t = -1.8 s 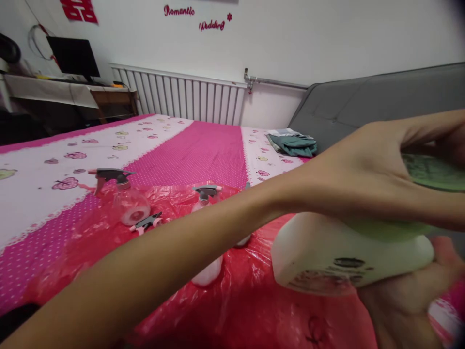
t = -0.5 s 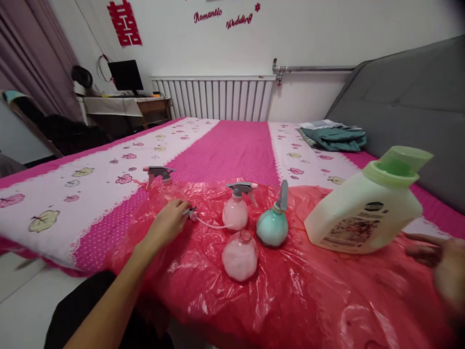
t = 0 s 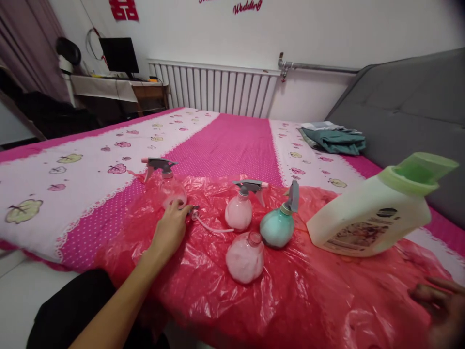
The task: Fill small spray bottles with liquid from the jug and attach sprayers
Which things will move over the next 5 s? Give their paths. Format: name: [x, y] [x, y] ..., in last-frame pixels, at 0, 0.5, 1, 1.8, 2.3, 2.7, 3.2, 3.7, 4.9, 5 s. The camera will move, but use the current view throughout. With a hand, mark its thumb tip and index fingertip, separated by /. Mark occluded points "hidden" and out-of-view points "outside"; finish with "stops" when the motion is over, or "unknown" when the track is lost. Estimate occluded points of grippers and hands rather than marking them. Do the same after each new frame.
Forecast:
grey and pink sprayer head: [193, 211] [187, 216] [292, 210] hidden hidden hidden [261, 246] [259, 237] [268, 234] [269, 233]
round translucent pink bottle: [245, 259] [245, 259] [245, 259] [247, 255] [250, 257] [252, 260] [255, 266] [256, 264] [261, 263] [259, 262]
left hand: [184, 214]/[193, 208] [179, 210]/[186, 207] [265, 195]/[259, 180] [240, 274]/[238, 230] [247, 285]/[247, 236] [249, 289]/[247, 240] [253, 300]/[252, 246] [254, 294]/[250, 241] [259, 293]/[250, 240] [260, 293]/[251, 240]

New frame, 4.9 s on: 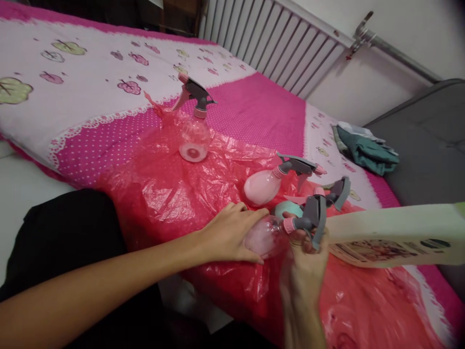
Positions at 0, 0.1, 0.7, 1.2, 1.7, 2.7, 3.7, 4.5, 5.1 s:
grey and pink sprayer head: [311, 217] [310, 216] [314, 215] [292, 204] [291, 196] [297, 206] [298, 205] [300, 223] [315, 232]
round translucent pink bottle: [264, 238] [263, 236] [276, 228] [289, 240] [270, 232] [275, 236] [292, 243] [271, 238] [273, 238]
left hand: [266, 264]/[267, 214] [267, 265]/[268, 215] [309, 242]/[302, 217] [290, 221]/[295, 212] [295, 218]/[289, 209] [297, 229]/[288, 212] [285, 227]/[287, 210] [286, 252]/[281, 215] [286, 251]/[284, 219]
right hand: [292, 222]/[301, 230] [289, 221]/[303, 231] [284, 218]/[304, 233] [270, 230]/[308, 216] [254, 233]/[283, 217] [259, 240]/[288, 216] [295, 220]/[305, 207] [288, 227]/[286, 212] [284, 216]/[291, 218]

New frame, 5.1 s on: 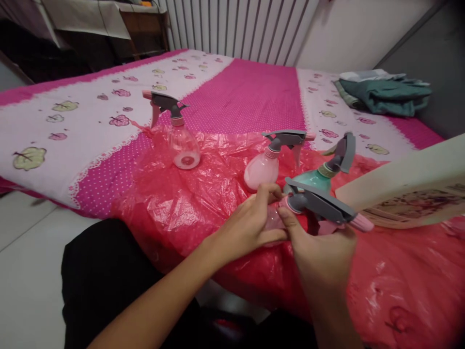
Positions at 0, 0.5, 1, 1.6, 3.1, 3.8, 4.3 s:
grey and pink sprayer head: [318, 206] [322, 208] [312, 204] [311, 202] [289, 207] [292, 191] [289, 192]
round translucent pink bottle: [275, 223] [279, 225] [267, 216] [272, 221] [266, 224] [270, 225] [268, 220]
left hand: [293, 233]/[283, 201] [295, 231]/[296, 207] [292, 211]/[285, 197] [295, 210]/[288, 199] [294, 234]/[293, 196] [299, 203]/[298, 206] [302, 220]/[284, 194]
right hand: [279, 198]/[292, 197] [292, 212]/[300, 211] [283, 211]/[287, 204] [315, 217]/[296, 199] [272, 204]/[290, 194] [287, 212]/[278, 201] [280, 210]/[276, 200]

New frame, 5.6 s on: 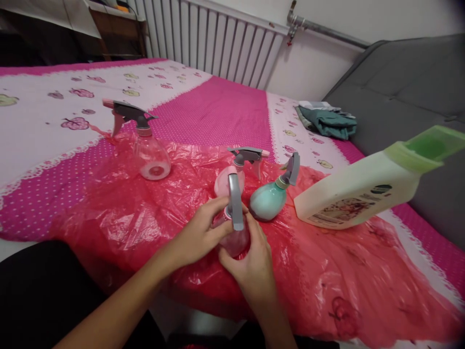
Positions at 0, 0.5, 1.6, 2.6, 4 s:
grey and pink sprayer head: [235, 202] [252, 212] [257, 208] [275, 203] [269, 199]
round translucent pink bottle: [234, 238] [230, 242] [237, 231] [244, 236] [232, 251]
left hand: [244, 220]/[248, 215] [252, 232]/[253, 232] [254, 246]/[245, 210] [254, 267]/[260, 212] [252, 276]/[256, 213]
right hand: [224, 244]/[236, 211] [257, 229]/[266, 205] [237, 223]/[240, 208] [260, 222]/[256, 209] [261, 209]/[252, 203]

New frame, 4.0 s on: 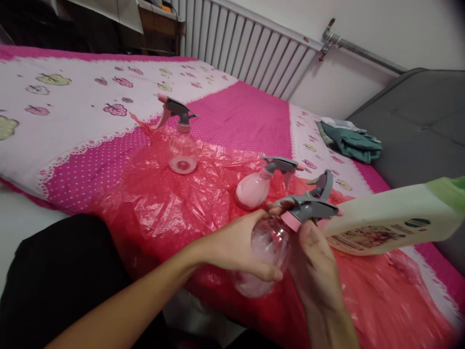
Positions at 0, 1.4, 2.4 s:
grey and pink sprayer head: [309, 209] [298, 204] [274, 179]
round translucent pink bottle: [262, 254] [254, 249] [240, 216]
left hand: [285, 282]/[287, 221] [281, 274]/[282, 214] [256, 234]/[249, 195]
right hand: [301, 218]/[285, 210] [290, 209]/[274, 209] [271, 242]/[270, 214]

